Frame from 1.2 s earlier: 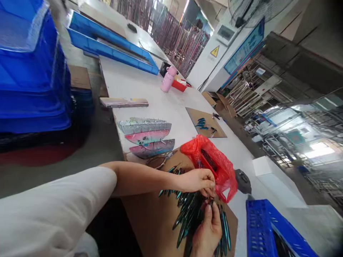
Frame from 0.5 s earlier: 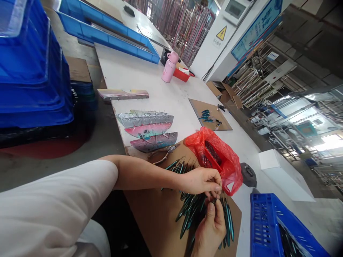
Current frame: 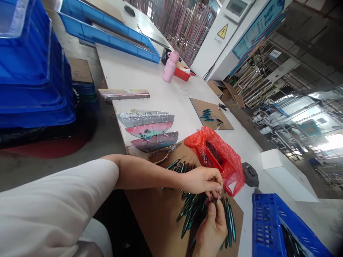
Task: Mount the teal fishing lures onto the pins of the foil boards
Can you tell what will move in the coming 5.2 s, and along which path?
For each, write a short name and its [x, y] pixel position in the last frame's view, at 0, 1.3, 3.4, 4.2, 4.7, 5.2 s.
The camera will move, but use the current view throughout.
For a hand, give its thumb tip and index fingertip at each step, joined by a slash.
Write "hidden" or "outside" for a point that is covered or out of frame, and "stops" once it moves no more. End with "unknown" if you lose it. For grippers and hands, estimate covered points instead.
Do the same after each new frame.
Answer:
teal fishing lure: hidden hidden [218, 206] [219, 213] stops
left hand: [224, 189]/[220, 187] [214, 177]/[216, 176] [229, 183]/[225, 180] [231, 208]/[228, 203] [229, 208]/[226, 204] [228, 209]/[225, 205]
right hand: [212, 205]/[216, 198] [243, 246]/[245, 240] [216, 205]/[215, 197] [213, 202]/[210, 202] stops

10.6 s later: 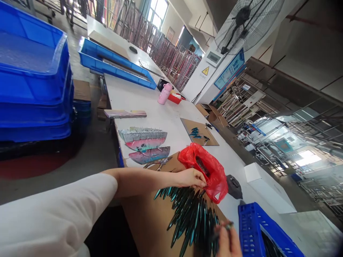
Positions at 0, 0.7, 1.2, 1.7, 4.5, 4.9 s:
teal fishing lure: [225, 227] [199, 200] [199, 200] [198, 200] hidden hidden
left hand: [206, 185]/[205, 185] [206, 191]/[204, 190] [206, 193]/[204, 191] [206, 195]/[203, 194] [201, 183]/[202, 184] [200, 208]/[201, 209]
right hand: [220, 221]/[222, 215] [197, 205]/[201, 201] stops

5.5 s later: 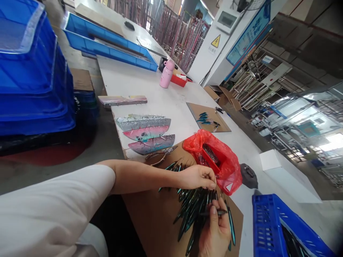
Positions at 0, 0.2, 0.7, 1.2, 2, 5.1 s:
teal fishing lure: [214, 213] [213, 206] [211, 205] [211, 206] [210, 201] hidden
left hand: [217, 189]/[214, 187] [221, 188]/[216, 188] [217, 204]/[215, 201] [216, 204]/[215, 202] [214, 203]/[217, 198] unknown
right hand: [215, 208]/[220, 200] [210, 205]/[213, 198] [205, 207]/[210, 201] [206, 206]/[210, 200] [209, 205]/[212, 198] unknown

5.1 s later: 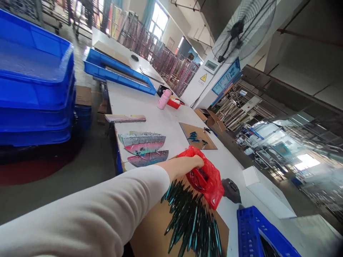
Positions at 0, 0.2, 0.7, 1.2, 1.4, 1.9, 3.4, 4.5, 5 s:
teal fishing lure: hidden [230, 239] [222, 230] [212, 222] [211, 220] [215, 229] [199, 212] hidden hidden

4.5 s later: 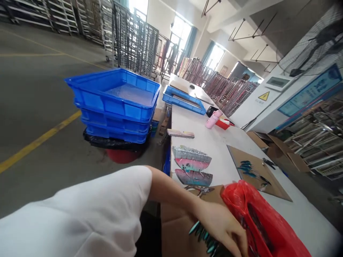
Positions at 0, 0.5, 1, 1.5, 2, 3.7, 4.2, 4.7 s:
grey and pink foil board with pins: [194, 178] [195, 178] [195, 179] [196, 177] [198, 177] hidden outside hidden
teal fishing lure: hidden hidden [216, 239] [197, 199] [220, 224] hidden outside hidden
pile of teal fishing lures: [209, 241] [209, 241] [209, 241] [209, 241] [209, 241] outside outside outside
left hand: outside [179, 178]/[178, 171] [184, 183]/[184, 176] [184, 182]/[187, 176] [193, 181]/[191, 178] outside outside unknown

